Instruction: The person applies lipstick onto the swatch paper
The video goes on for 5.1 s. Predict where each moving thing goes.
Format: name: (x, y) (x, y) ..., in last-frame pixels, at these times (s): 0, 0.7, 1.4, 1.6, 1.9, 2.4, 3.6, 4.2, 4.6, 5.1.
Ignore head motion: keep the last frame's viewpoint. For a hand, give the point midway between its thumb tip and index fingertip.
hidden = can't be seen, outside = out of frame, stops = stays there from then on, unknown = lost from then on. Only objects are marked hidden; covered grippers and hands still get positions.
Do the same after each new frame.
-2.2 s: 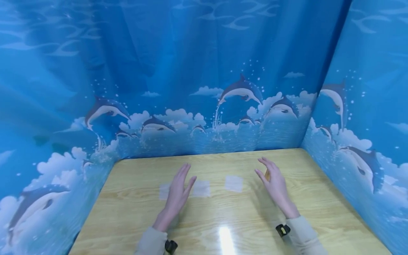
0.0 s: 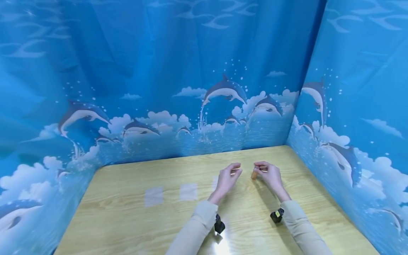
gold lipstick tube: (254, 176) (254, 177) (251, 175) (250, 175) (247, 176) (239, 177) (222, 182) (213, 186) (207, 190) (202, 192)
gold lipstick cap: (256, 169) (257, 171) (256, 170) (256, 171) (255, 172) (254, 174) (238, 180) (231, 184) (225, 188) (220, 191)
left hand: (240, 167) (249, 172) (252, 176) (252, 175) (250, 176) (244, 176) (228, 181) (220, 185) (214, 190) (209, 191)
right hand: (255, 167) (257, 167) (255, 168) (255, 167) (254, 171) (249, 175) (232, 181) (224, 185) (218, 189) (212, 191)

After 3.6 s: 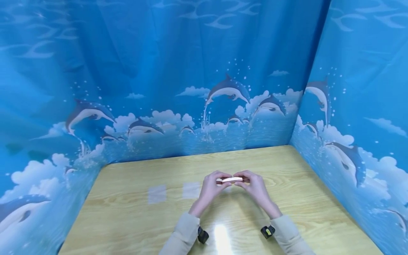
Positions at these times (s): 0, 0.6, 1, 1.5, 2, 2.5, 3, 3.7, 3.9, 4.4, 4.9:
gold lipstick tube: (224, 181) (216, 184) (210, 188) (206, 190) (199, 191) (197, 194) (195, 195) (196, 195) (189, 191) stops
gold lipstick cap: (241, 179) (233, 183) (228, 186) (223, 189) (216, 190) (214, 191) (214, 192) (215, 193) (226, 188) (227, 187) (233, 185)
left hand: (231, 180) (223, 184) (217, 188) (211, 190) (206, 191) (203, 194) (202, 195) (202, 195) (195, 192) stops
right hand: (234, 180) (226, 184) (220, 187) (215, 190) (209, 192) (207, 193) (206, 194) (208, 194) (217, 190) (221, 188) (225, 185)

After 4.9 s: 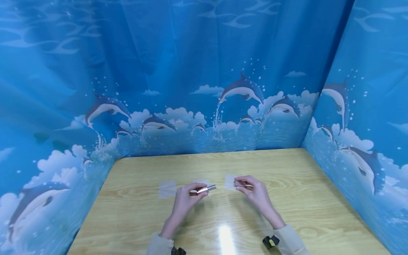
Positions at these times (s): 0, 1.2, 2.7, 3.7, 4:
gold lipstick cap: (244, 185) (269, 175) (268, 183) hidden hidden
right hand: (236, 184) (262, 174) (267, 182) (259, 173) (246, 174)

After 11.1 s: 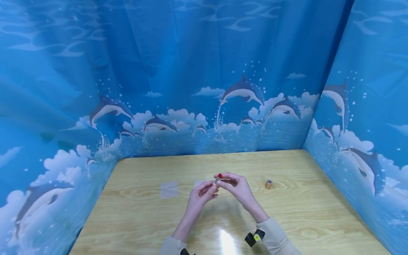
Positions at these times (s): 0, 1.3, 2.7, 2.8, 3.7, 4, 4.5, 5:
gold lipstick tube: (217, 182) (209, 180) (220, 172) (222, 172) (230, 176) (234, 178) stops
left hand: (216, 183) (208, 178) (221, 169) (223, 169) (234, 174) (237, 177) (238, 179) (239, 180)
right hand: (217, 180) (238, 193) (239, 202) stops

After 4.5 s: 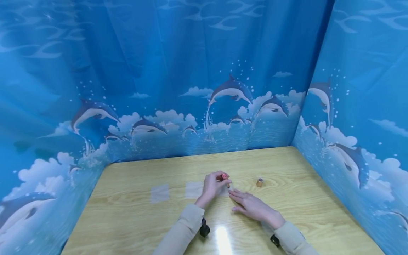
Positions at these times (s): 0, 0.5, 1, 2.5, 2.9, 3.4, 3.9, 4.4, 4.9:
gold lipstick tube: (226, 179) (226, 179) (225, 179) (217, 181) (216, 181) (212, 179) (206, 179) (203, 181) (196, 181)
left hand: (229, 179) (230, 180) (229, 180) (221, 182) (219, 182) (215, 175) (206, 176) (202, 177) (195, 178)

